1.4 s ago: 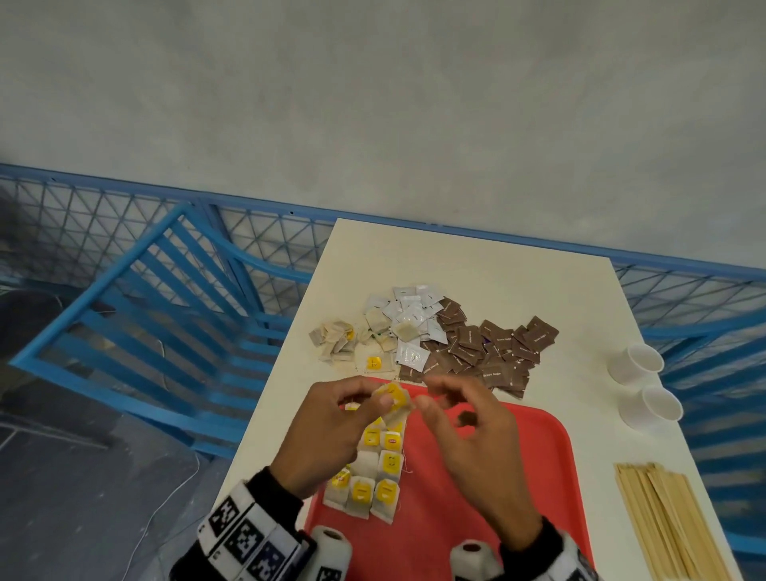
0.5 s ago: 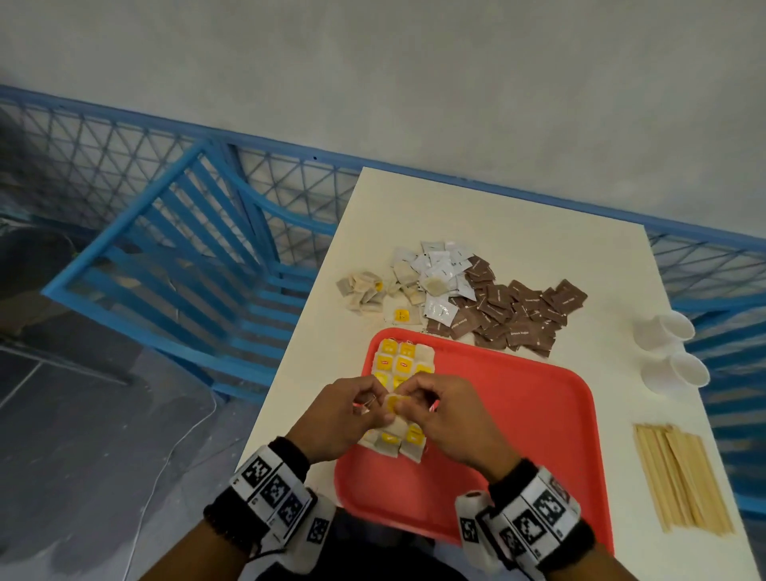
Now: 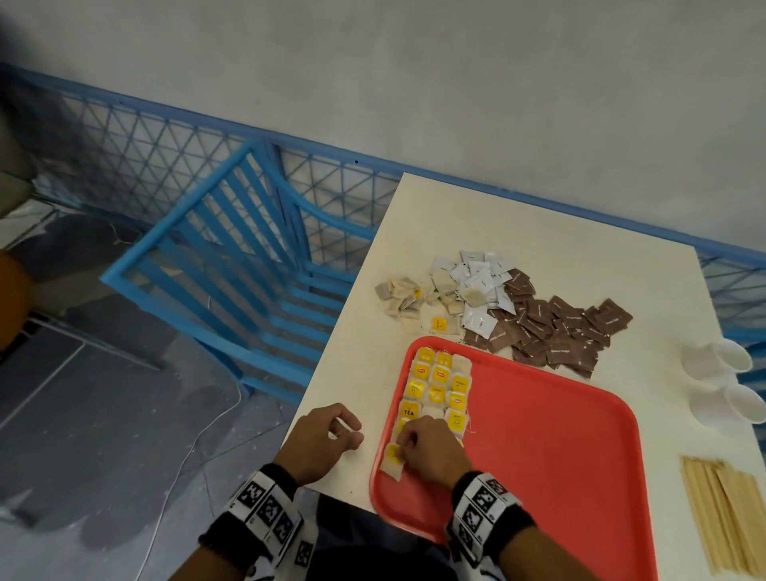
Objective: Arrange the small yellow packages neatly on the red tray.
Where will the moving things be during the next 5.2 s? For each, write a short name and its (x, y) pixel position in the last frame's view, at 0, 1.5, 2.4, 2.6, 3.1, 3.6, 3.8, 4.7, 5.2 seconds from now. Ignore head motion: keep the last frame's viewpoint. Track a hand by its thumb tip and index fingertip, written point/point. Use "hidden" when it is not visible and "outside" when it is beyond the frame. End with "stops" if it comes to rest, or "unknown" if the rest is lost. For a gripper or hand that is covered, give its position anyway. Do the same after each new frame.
tea bag with yellow tag: hidden (455, 383) (459, 374) (447, 400) (416, 467) stops
bunch of tea bags: (403, 296) (403, 296) (403, 296) (403, 296) (403, 296) (403, 296) (403, 296) (419, 304) (491, 274)
left hand: (360, 438)/(357, 433) (457, 367)/(453, 360) (459, 381)/(457, 378) (436, 407)/(432, 401) (397, 452)/(396, 450) (401, 461)/(397, 456) (410, 451)/(400, 448) (379, 374)/(362, 390) (429, 320)/(422, 338)
right hand: (403, 449)/(396, 454) (473, 403)/(485, 386) (469, 373)/(469, 372) (454, 395)/(458, 401) (426, 458)/(424, 467) (425, 452)/(425, 456) (438, 412)/(435, 422) (430, 319)/(419, 305) (501, 287)/(495, 280)

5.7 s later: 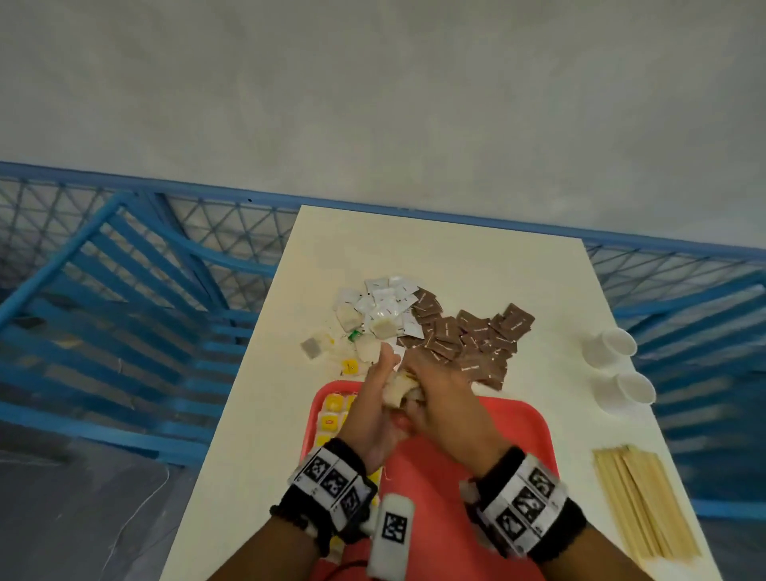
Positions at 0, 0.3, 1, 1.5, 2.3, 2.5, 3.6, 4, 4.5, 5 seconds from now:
bunch of tea bags: (400, 389) (381, 431) (340, 482) (322, 472) (316, 482) (309, 492) (302, 531) (283, 508) (321, 502) (311, 447)
tea bag with yellow TEA tag: hidden hidden (347, 457) (376, 426) (362, 489) (358, 512) (355, 543) stops
tea bag with yellow tag: hidden hidden hidden hidden hidden hidden hidden hidden (352, 468) (366, 430)
left hand: (392, 342)/(417, 366) (393, 392)/(400, 399) (368, 489)/(363, 404) (364, 442)/(361, 444) (365, 486)/(353, 491) (350, 496)/(342, 498) (333, 542)/(335, 522) (278, 429)/(326, 459) (341, 461)/(352, 445) (360, 448)/(352, 419)
right hand: (413, 404)/(393, 375) (407, 437)/(380, 422) (354, 449)/(362, 467) (398, 425)/(388, 420) (358, 500)/(362, 482) (368, 504)/(371, 512) (373, 525)/(372, 522) (284, 535)/(296, 501) (354, 461)/(351, 464) (376, 427)/(368, 424)

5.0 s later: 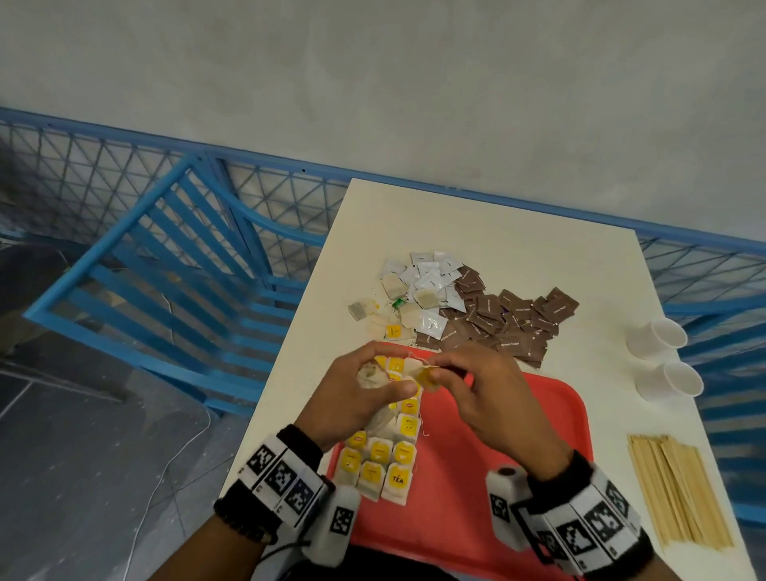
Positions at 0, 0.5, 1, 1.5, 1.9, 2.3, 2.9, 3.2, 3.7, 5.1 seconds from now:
bunch of tea bags: (375, 380) (310, 449) (269, 460) (285, 467) (321, 447) (353, 430) (381, 405) (366, 370) (372, 344) (315, 446)
tea bag with yellow tag: (421, 375) (374, 436) (341, 494) (336, 490) (345, 489) stops
tea bag with yellow tag: hidden hidden hidden hidden hidden (394, 409) (413, 413) (414, 377) (425, 363) (367, 491)
left hand: (417, 388)/(410, 363) (347, 452)/(342, 456) (299, 459)/(296, 460) (293, 409)/(308, 438) (345, 421)/(356, 416) (376, 397)/(386, 404) (414, 412)/(400, 416) (406, 370)/(399, 376) (410, 346)/(411, 346) (343, 448)/(339, 452)
right hand: (432, 371)/(425, 368) (374, 424)/(377, 429) (350, 479)/(344, 483) (340, 504)/(351, 513) (337, 462)/(328, 432) (409, 411)/(407, 407) (407, 419)/(408, 415) (420, 395)/(417, 368) (447, 377)/(442, 382) (381, 482)/(379, 496)

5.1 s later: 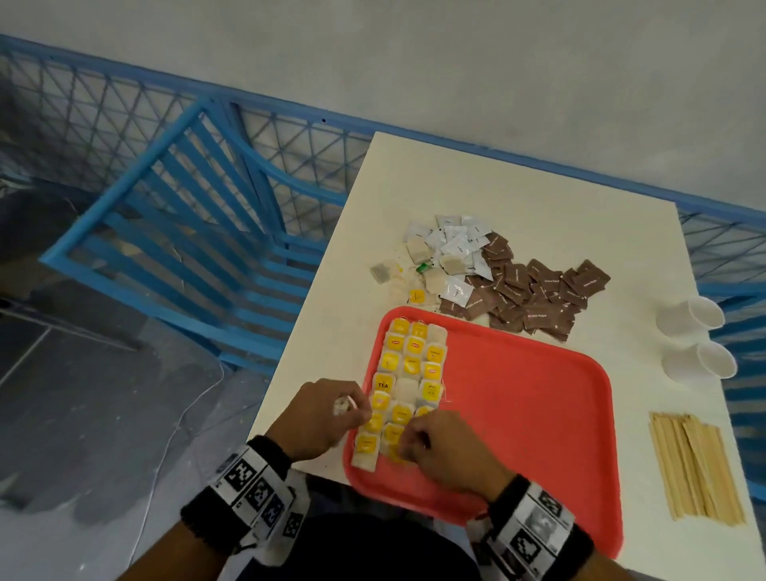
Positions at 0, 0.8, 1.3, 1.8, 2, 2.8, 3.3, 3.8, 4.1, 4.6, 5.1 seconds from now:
bunch of tea bags: (343, 406) (350, 419) (354, 426) (405, 366) (411, 365) (412, 366) (416, 282) (439, 340) (419, 313) (369, 373) (371, 387)
tea bag with yellow tag: hidden hidden hidden hidden hidden (453, 336) (506, 283) (476, 311) (471, 326) (438, 443) (414, 466)
left hand: (372, 411)/(367, 414) (367, 465)/(375, 459) (383, 431)/(380, 437) (413, 326)/(436, 327) (425, 329)/(445, 326) (431, 331)/(453, 331) (469, 283)/(468, 271) (481, 281)/(469, 324) (470, 313)/(475, 321) (410, 375)/(406, 386) (381, 468)/(384, 469)
right hand: (407, 444)/(405, 458) (403, 472)/(397, 472) (405, 440)/(396, 439) (430, 354)/(434, 353) (435, 369)/(441, 366) (467, 327)/(471, 336) (517, 277)/(514, 279) (500, 313)/(488, 300) (477, 334)/(472, 318) (440, 443)/(461, 455) (415, 478)/(433, 472)

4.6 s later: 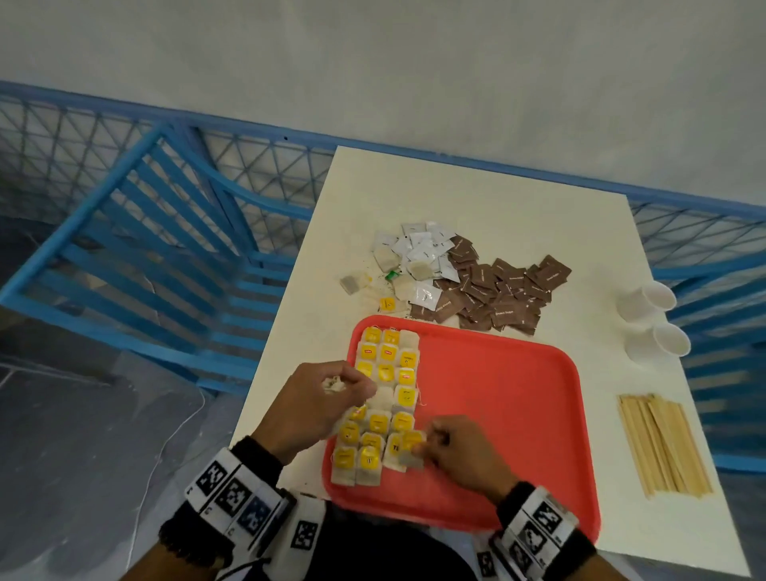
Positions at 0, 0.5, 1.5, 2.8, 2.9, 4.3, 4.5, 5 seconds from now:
bunch of tea bags: (334, 385) (338, 399) (346, 424) (379, 314) (369, 305) (266, 378) (260, 388) (277, 379)
tea bag with yellow tag: (413, 447) (394, 474) stops
plain beige tea bag: hidden hidden hidden (417, 285) (416, 282) (371, 323) (367, 327) (364, 330)
left hand: (374, 383)/(371, 394) (360, 479)/(364, 480) (368, 386)/(384, 401) (426, 302)/(419, 272) (415, 295)/(411, 275) (299, 367)/(302, 373) (292, 374)/(294, 379) (277, 328)/(304, 346)
right hand: (415, 447)/(435, 456) (395, 485)/(412, 477) (406, 416)/(405, 418) (433, 276)/(416, 292) (434, 268)/(405, 290) (380, 320)/(382, 321) (376, 325)/(383, 326) (369, 327)/(368, 330)

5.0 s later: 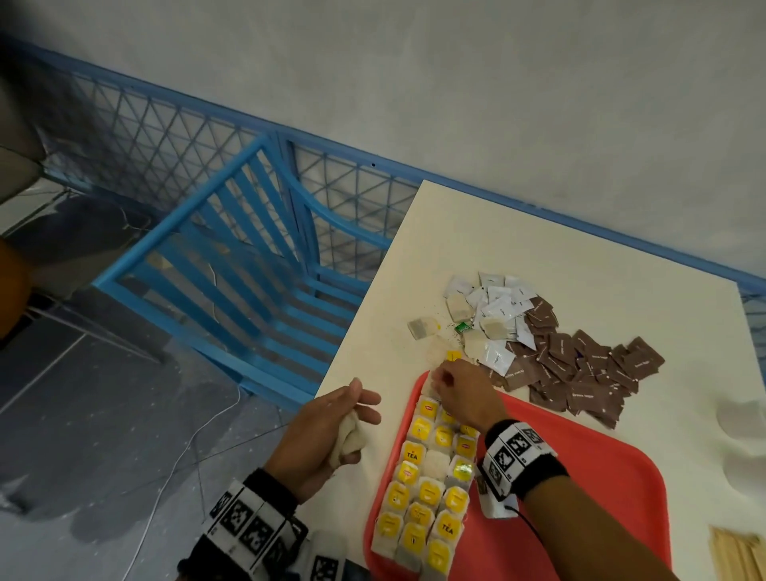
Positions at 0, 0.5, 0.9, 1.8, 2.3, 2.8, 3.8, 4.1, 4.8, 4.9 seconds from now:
bunch of tea bags: (347, 437) (435, 446) (463, 431) (485, 394) (417, 392) (330, 454) (398, 430) (464, 443) (488, 419) (478, 414)
plain beige tea bag: hidden hidden (525, 409) (538, 420) (523, 347) (456, 387) hidden hidden hidden hidden
pale tea bag: hidden hidden hidden hidden hidden hidden hidden hidden (558, 411) (537, 413)
left hand: (357, 383)/(378, 404) (459, 405)/(470, 420) (495, 383)/(493, 410) (545, 418)/(530, 403) (449, 398)/(449, 409) (353, 455)/(351, 467) (392, 364)/(437, 402) (454, 368)/(517, 412) (546, 422)/(532, 431) (538, 418)/(520, 433)
right hand: (436, 384)/(435, 388) (460, 460)/(453, 450) (557, 414)/(539, 405) (544, 409)/(546, 407) (534, 345)/(530, 342) (457, 390)/(469, 398) (466, 395)/(466, 395) (478, 470)/(458, 448) (566, 416)/(554, 404) (567, 421)/(576, 398)

